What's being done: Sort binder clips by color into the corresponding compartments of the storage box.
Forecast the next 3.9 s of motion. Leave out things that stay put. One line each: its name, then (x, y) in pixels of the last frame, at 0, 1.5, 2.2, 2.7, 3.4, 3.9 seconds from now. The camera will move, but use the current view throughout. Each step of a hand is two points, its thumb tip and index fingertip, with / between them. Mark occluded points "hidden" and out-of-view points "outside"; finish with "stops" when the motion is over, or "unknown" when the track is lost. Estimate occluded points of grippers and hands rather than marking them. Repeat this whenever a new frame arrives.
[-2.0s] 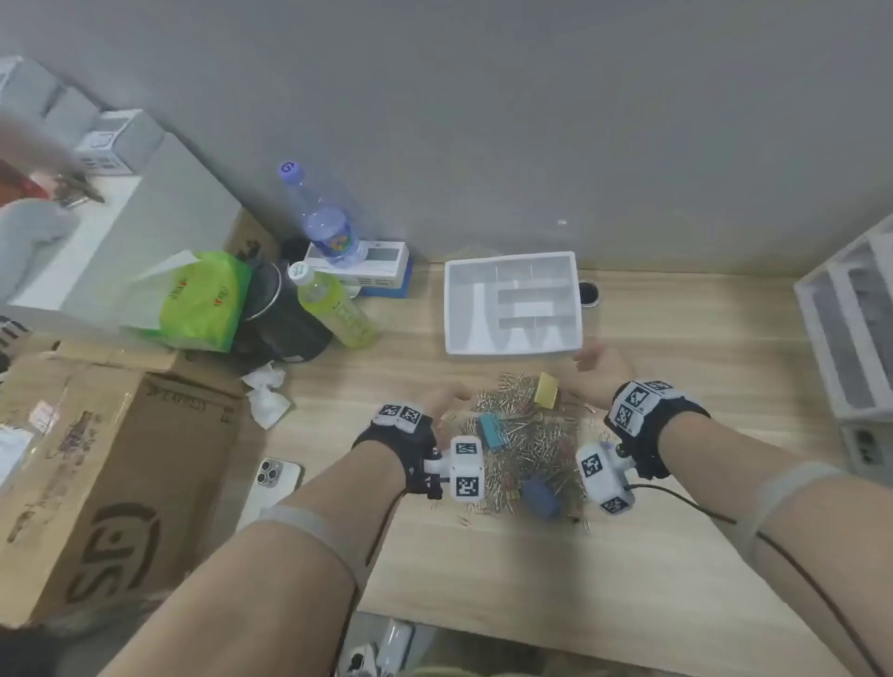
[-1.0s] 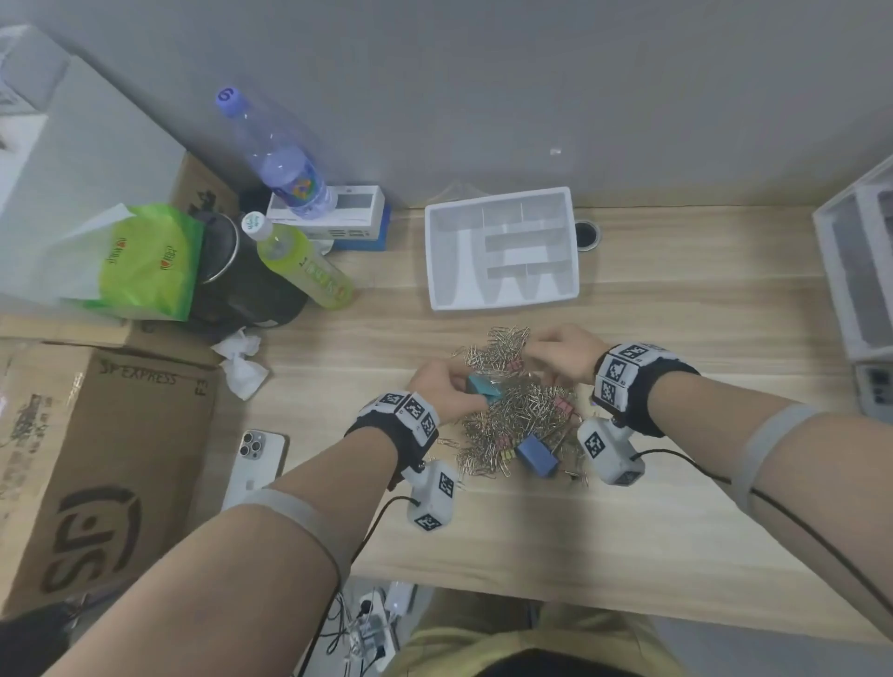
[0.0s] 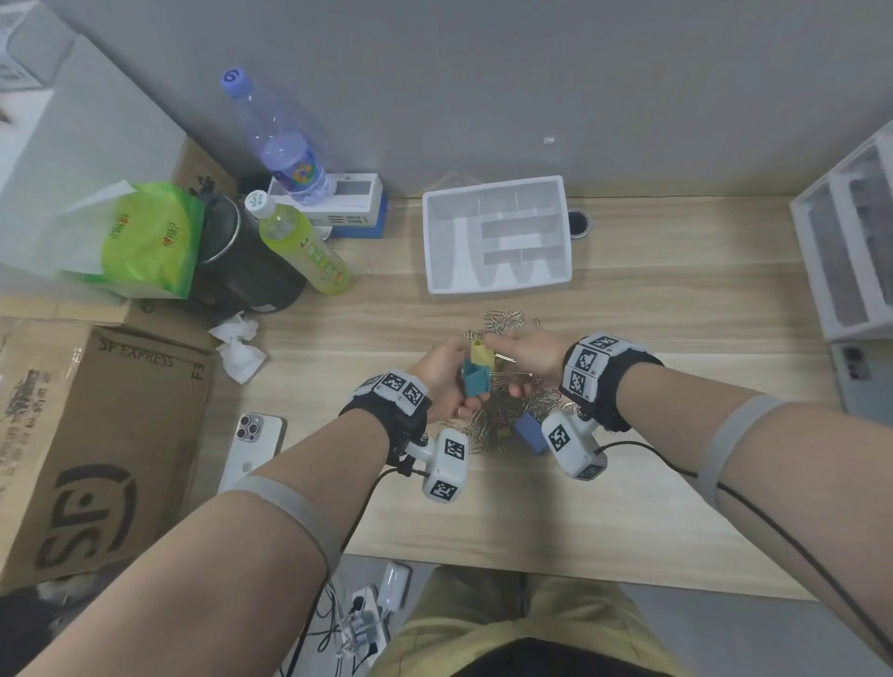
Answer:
large teal binder clip: (476, 378) (453, 414) (448, 393) (440, 349) (456, 284) (476, 263)
large yellow binder clip: (481, 355) (468, 405) (464, 386) (457, 343) (473, 275) (490, 252)
large blue binder clip: (529, 433) (526, 425) (524, 422) (539, 352) (541, 232) (541, 233)
left hand: (475, 349)/(486, 376) (476, 378)/(466, 406) (468, 359)/(458, 386) (460, 318)/(451, 346) (471, 252)/(465, 279) (484, 227)/(488, 258)
right hand: (481, 336)/(484, 370) (572, 412)/(552, 403) (566, 416)/(558, 419) (553, 324)/(559, 319) (548, 212)/(539, 214) (554, 210)/(546, 204)

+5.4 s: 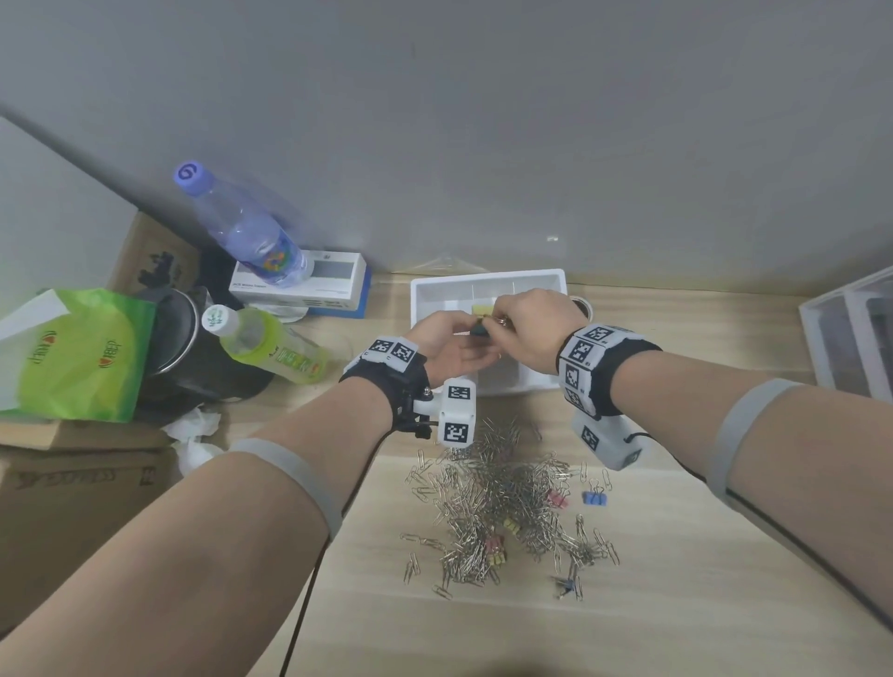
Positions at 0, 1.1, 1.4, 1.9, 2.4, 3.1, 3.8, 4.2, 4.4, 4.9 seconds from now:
large teal binder clip: (480, 329) (492, 342) stops
small pink binder clip: (494, 543) (494, 543) (494, 543) hidden hidden (449, 500) (488, 465) (514, 448) (508, 438) (501, 407)
small pink binder clip: (557, 500) (557, 500) (557, 500) hidden hidden hidden (515, 469) (522, 451) (515, 442) (511, 406)
left hand: (479, 327)/(491, 329) (448, 359)/(448, 366) (455, 418)/(452, 421) (491, 544)/(485, 530) (515, 551)/(496, 543) (455, 496)/(455, 502) (493, 458)/(496, 459) (505, 445)/(501, 430) (486, 419)/(476, 408) (446, 429)/(441, 434)
right hand: (491, 314)/(503, 323) (509, 348)/(506, 310) (557, 388)/(543, 379) (548, 501)/(559, 495) (544, 494)/(554, 502) (504, 457)/(506, 444) (522, 468)/(500, 460) (509, 420)/(501, 436) (496, 420)/(494, 426) (496, 372)/(493, 354)

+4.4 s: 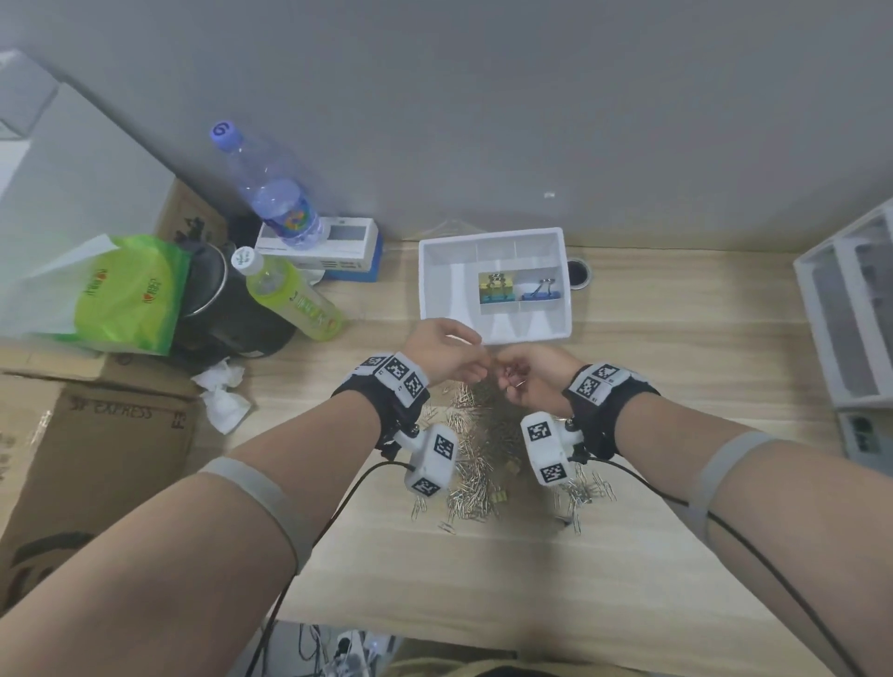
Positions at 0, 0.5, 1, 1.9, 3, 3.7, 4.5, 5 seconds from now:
small pink binder clip: (508, 377) (503, 351) (499, 328) stops
small pink binder clip: (515, 381) (513, 351) (511, 324) stops
small yellow binder clip: (498, 495) (498, 495) (498, 495) (505, 494) (483, 455) hidden hidden hidden
small yellow binder clip: (512, 466) (512, 466) (512, 466) (523, 459) (486, 450) hidden hidden hidden
small blue binder clip: (593, 441) (593, 441) (593, 441) hidden hidden (579, 442) (585, 453) (541, 402)
left hand: (487, 356)/(477, 348) (450, 372)/(446, 377) (476, 423)/(471, 417) (499, 488)/(499, 495) (506, 446)/(495, 456) (545, 493)/(530, 504) (567, 463)/(548, 471) (506, 348)/(509, 389)
right hand: (496, 360)/(494, 365) (497, 322)/(496, 309) (527, 344)/(518, 337) (522, 447)/(521, 455) (528, 413)/(539, 414) (586, 443)/(592, 447) (577, 444)/(567, 445) (531, 397)/(531, 394)

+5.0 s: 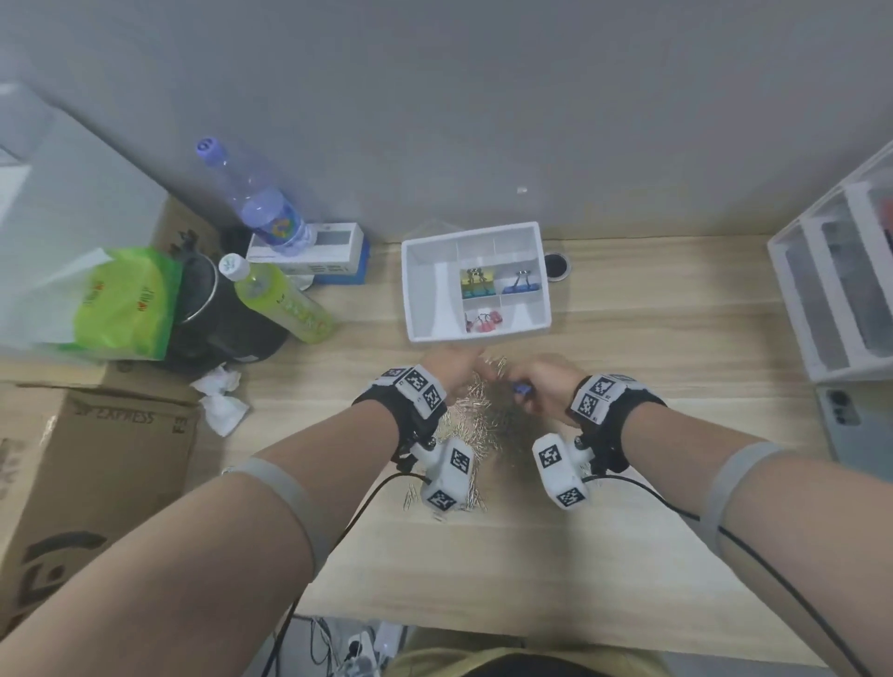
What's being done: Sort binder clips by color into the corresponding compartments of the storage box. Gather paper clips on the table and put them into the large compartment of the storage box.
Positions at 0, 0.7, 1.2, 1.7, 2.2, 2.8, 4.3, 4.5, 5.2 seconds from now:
small blue binder clip: (522, 389) (520, 311) (513, 305) (523, 312) stops
pile of silver paper clips: (486, 426) (486, 426) (486, 426) (486, 426) (475, 421) (480, 443) (491, 461) stops
left hand: (485, 339)/(491, 378) (443, 257)/(451, 261) (482, 229)/(479, 226) (450, 257)/(457, 262) (410, 348)/(413, 357) (465, 425)/(469, 392) (418, 511)/(395, 435) (405, 514)/(396, 447) (436, 513)/(430, 511)
right hand: (513, 386)/(512, 383) (517, 309)/(521, 297) (520, 316)/(519, 315) (524, 313)/(527, 319) (490, 390)/(503, 353) (481, 422)/(472, 391) (580, 497)/(575, 412) (578, 487)/(566, 425) (554, 482)/(561, 498)

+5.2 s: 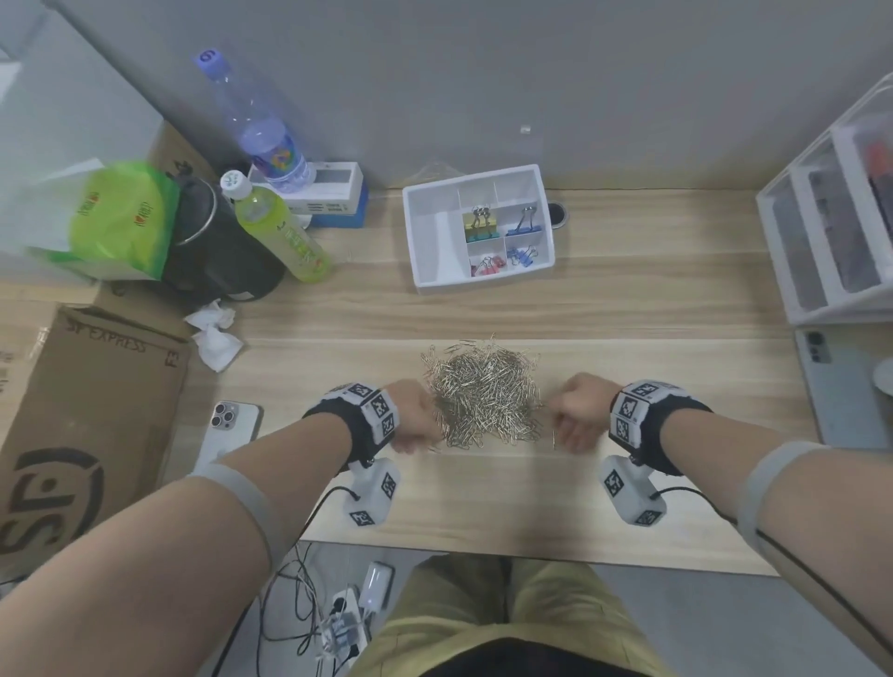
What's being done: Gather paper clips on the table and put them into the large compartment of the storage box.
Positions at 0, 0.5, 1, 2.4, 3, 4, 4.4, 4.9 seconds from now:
white compartment storage box: (479, 228) (479, 228) (479, 228) (411, 278) (390, 359) (402, 354) stops
pile of silver paper clips: (483, 395) (479, 383) (477, 392) (482, 407) (482, 407) (487, 422) (490, 415) (480, 425)
handful of silver paper clips: hidden hidden hidden hidden hidden hidden (484, 370) (440, 373)
left hand: (433, 439)/(426, 439) (466, 442)/(472, 440) (437, 373)/(428, 340) (366, 314)/(368, 316) (333, 361)/(307, 348) (348, 368)/(347, 366) stops
right hand: (547, 412)/(554, 428) (508, 418)/(504, 422) (495, 362)/(499, 326) (446, 340)/(434, 323) (460, 371)/(431, 352) (478, 390)/(468, 365) (491, 380)/(480, 373) (444, 384)/(436, 370)

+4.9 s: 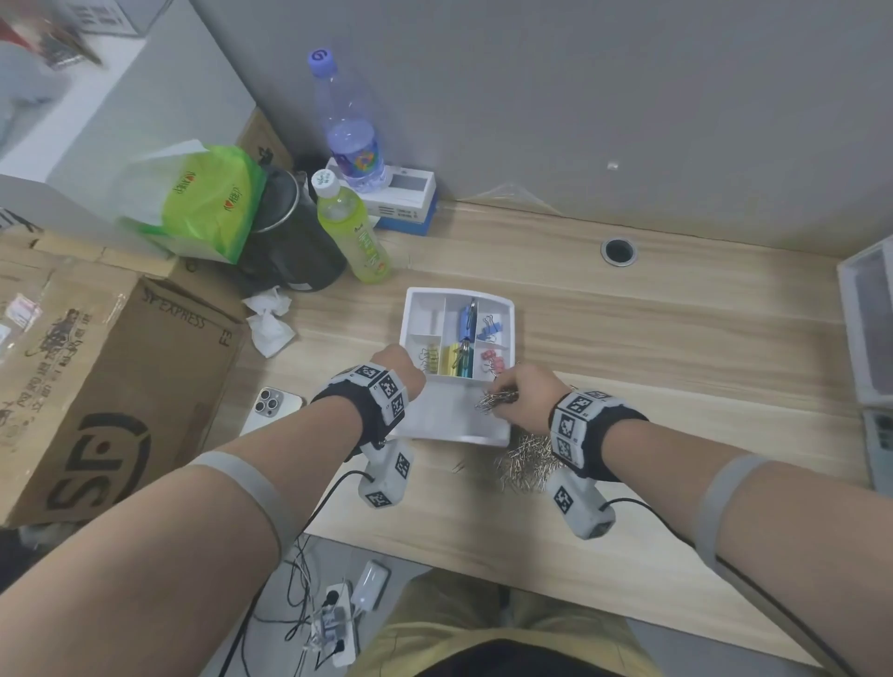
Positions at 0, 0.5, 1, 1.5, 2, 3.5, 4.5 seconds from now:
white compartment storage box: (455, 366) (454, 365) (441, 366) (450, 369) (452, 368) (437, 361) (416, 360)
pile of silver paper clips: (527, 458) (527, 458) (538, 435) (515, 432) (511, 447) (511, 451) (498, 470)
handful of silver paper clips: (497, 399) (444, 412) stops
left hand: (404, 375)/(407, 377) (400, 377)/(404, 378) (383, 373)/(379, 362) (390, 377)/(387, 362) (395, 377)/(394, 373) (381, 368)/(381, 372) (357, 369)/(356, 367)
right hand: (495, 409)/(487, 393) (472, 419)/(449, 407) (558, 480)/(563, 379) (504, 458)/(514, 378) (529, 426)/(512, 401) (515, 377)/(508, 357) (468, 454)/(472, 456)

